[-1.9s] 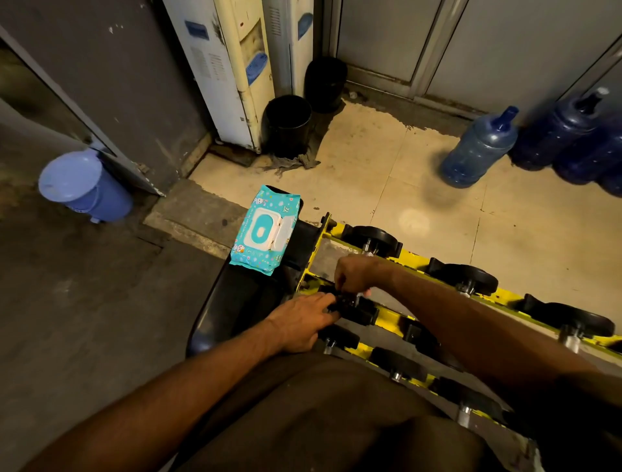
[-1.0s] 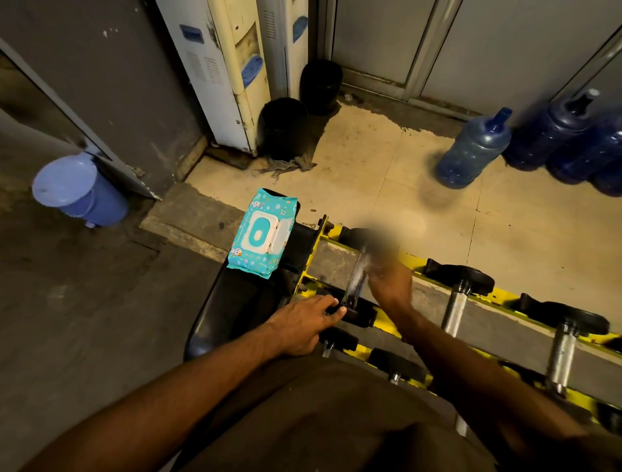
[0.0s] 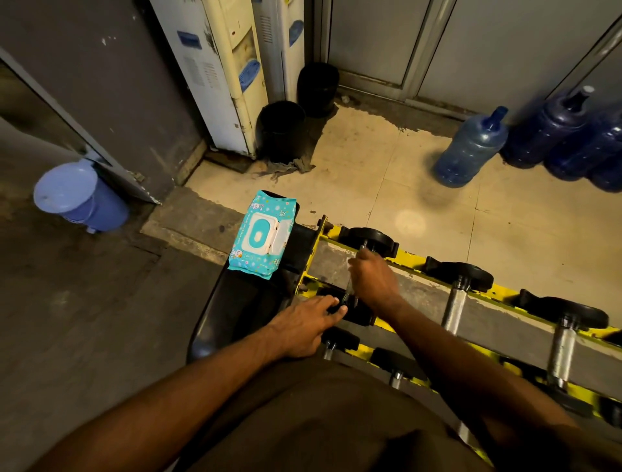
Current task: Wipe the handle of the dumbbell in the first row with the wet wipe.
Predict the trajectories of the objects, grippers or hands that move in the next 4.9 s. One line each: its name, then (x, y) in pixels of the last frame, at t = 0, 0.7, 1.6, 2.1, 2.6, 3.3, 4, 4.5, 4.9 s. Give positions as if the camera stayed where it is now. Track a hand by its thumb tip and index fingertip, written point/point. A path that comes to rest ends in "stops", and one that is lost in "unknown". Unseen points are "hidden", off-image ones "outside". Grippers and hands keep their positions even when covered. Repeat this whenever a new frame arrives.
small crumpled white wet wipe: (354, 257) (355, 297) (383, 338) (399, 388) (418, 410) (475, 341) (463, 339) (456, 337) (458, 339)
left hand: (321, 329)/(346, 301) (319, 329)/(342, 298) (381, 364)/(375, 318) (396, 396)/(397, 376) (412, 411)/(411, 398) (447, 369)/(445, 340) (431, 371)/(442, 347) (441, 377)/(454, 344) (445, 374)/(459, 341)
right hand: (351, 270)/(349, 263) (360, 301)/(357, 300) (392, 341)/(386, 336) (403, 397)/(398, 383) (428, 420)/(422, 403) (471, 346)/(474, 344) (440, 331)/(439, 328) (460, 342)/(454, 344) (461, 344)/(459, 344)

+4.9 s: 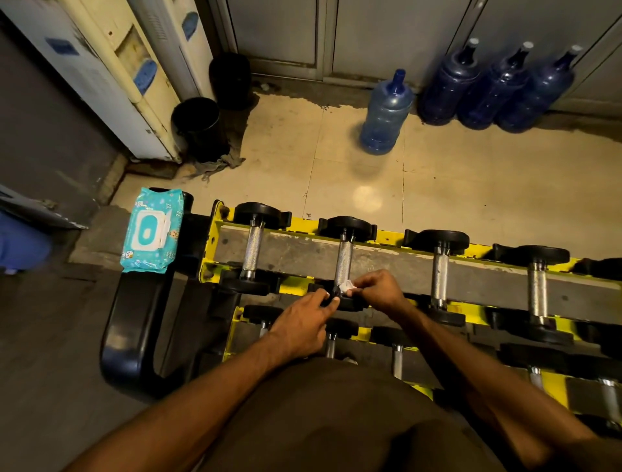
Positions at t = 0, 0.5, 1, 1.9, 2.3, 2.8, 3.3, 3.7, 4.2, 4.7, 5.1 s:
small crumpled white wet wipe: (347, 287) (344, 283) (341, 280) (348, 278) (351, 257) (353, 266) (337, 272) (341, 264) (345, 253) (348, 247) (350, 242)
left hand: (330, 320)/(340, 288) (329, 323)/(340, 290) (328, 324)/(339, 291) (324, 316)/(338, 292) stops
right hand: (350, 291)/(349, 291) (342, 289)/(337, 283) (339, 279)/(334, 268) (349, 278)/(352, 278) (352, 265)/(352, 260) (353, 268)/(353, 267) (344, 285)/(337, 277) (337, 264)/(333, 260) (348, 262)/(347, 256) (353, 251)/(346, 243) (348, 245)/(354, 239)

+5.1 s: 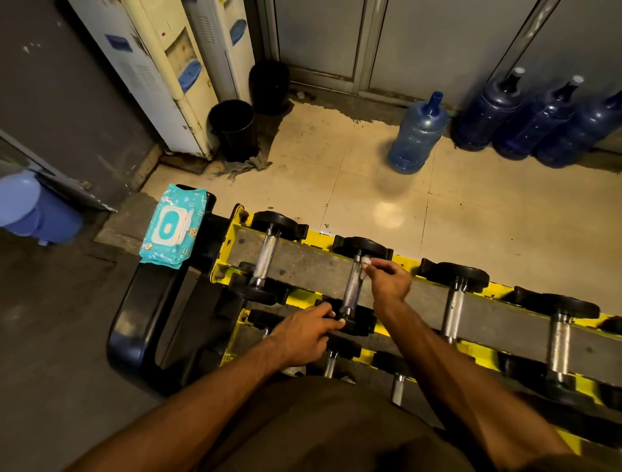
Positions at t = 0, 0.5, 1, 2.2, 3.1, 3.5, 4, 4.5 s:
small crumpled white wet wipe: (365, 264) hidden hidden (366, 285) (363, 273) hidden hidden hidden
right hand: (363, 266)/(370, 261) (350, 269)/(347, 266) (349, 277)/(348, 267) (367, 287)/(362, 283) (364, 274)/(366, 271) (358, 281)/(355, 270) (352, 277)/(351, 273) (349, 286)/(346, 280)

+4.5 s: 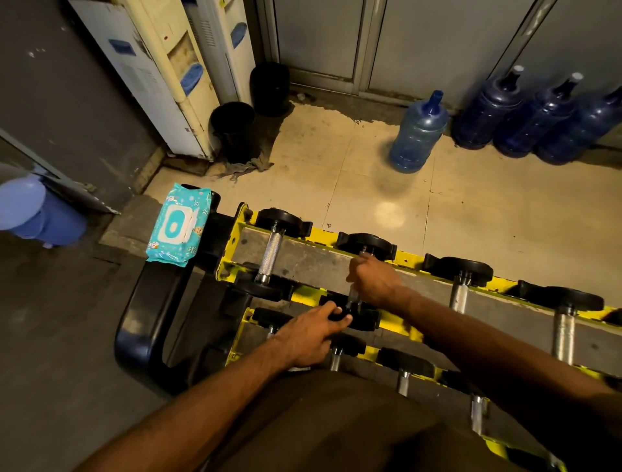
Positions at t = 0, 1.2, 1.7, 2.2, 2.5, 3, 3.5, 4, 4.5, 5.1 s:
small crumpled white wet wipe: hidden hidden (350, 306) (345, 306) (341, 306) (392, 310) (454, 352) (480, 367) hidden hidden
left hand: (331, 338)/(353, 312) (331, 344)/(349, 314) (332, 342)/(351, 311) (328, 349)/(340, 330) (331, 339)/(350, 312) (379, 322)/(385, 297) (451, 357)/(449, 350) (479, 373)/(465, 365) (455, 376)/(457, 344) (433, 372)/(453, 348)
right hand: (354, 284)/(351, 278) (367, 309)/(359, 315) (354, 308)/(352, 304) (344, 304)/(345, 299) (347, 305)/(346, 302) (400, 309)/(396, 307) (458, 346)/(455, 343) (489, 373)/(479, 363) (461, 343)/(455, 335) (449, 336)/(448, 330)

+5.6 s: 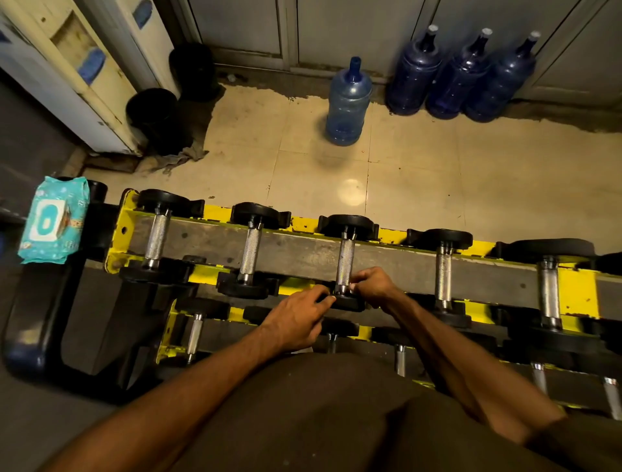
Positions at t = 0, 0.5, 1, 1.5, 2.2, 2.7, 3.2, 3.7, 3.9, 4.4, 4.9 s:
small crumpled white wet wipe: (352, 286) (352, 259) hidden hidden (356, 280) (357, 269) (357, 262) hidden hidden hidden hidden
right hand: (353, 289)/(346, 286) (353, 261)/(352, 254) (332, 284)/(334, 279) (336, 262)/(337, 254) (360, 281)/(359, 280) (358, 270)/(356, 266) (357, 263)/(358, 258) (347, 260)/(343, 252) (334, 278)/(333, 273) (336, 253)/(336, 252) (342, 281)/(339, 274)

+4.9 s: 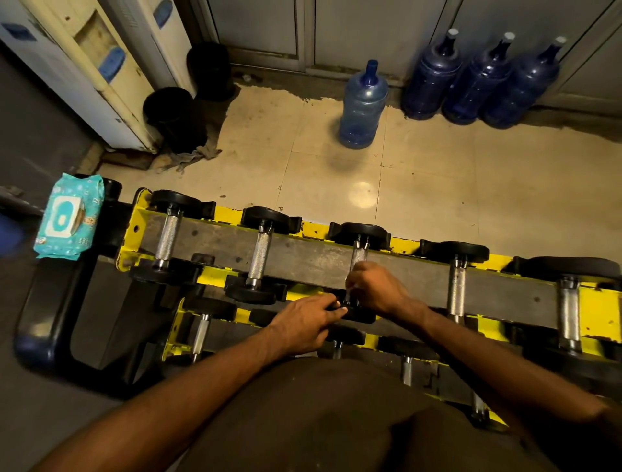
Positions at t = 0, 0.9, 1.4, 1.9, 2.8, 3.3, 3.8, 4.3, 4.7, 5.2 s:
small crumpled white wet wipe: hidden (372, 288) (368, 271) (369, 259) hidden hidden hidden hidden (359, 272) hidden
left hand: (332, 324)/(350, 301) (333, 326)/(351, 301) (331, 329)/(347, 302) (329, 337)/(347, 305) (311, 357)/(344, 311) (308, 354)/(343, 306) (324, 349)/(350, 315) (318, 345)/(348, 312) (316, 342)/(347, 314) (312, 343)/(350, 311)
right hand: (351, 290)/(348, 283) (368, 286)/(370, 287) (368, 267)/(365, 267) (369, 259)/(368, 248) (361, 257)/(354, 250) (359, 271)/(350, 259) (353, 266)/(350, 259) (348, 288)/(344, 281) (358, 272)/(360, 272) (369, 253)/(354, 251)

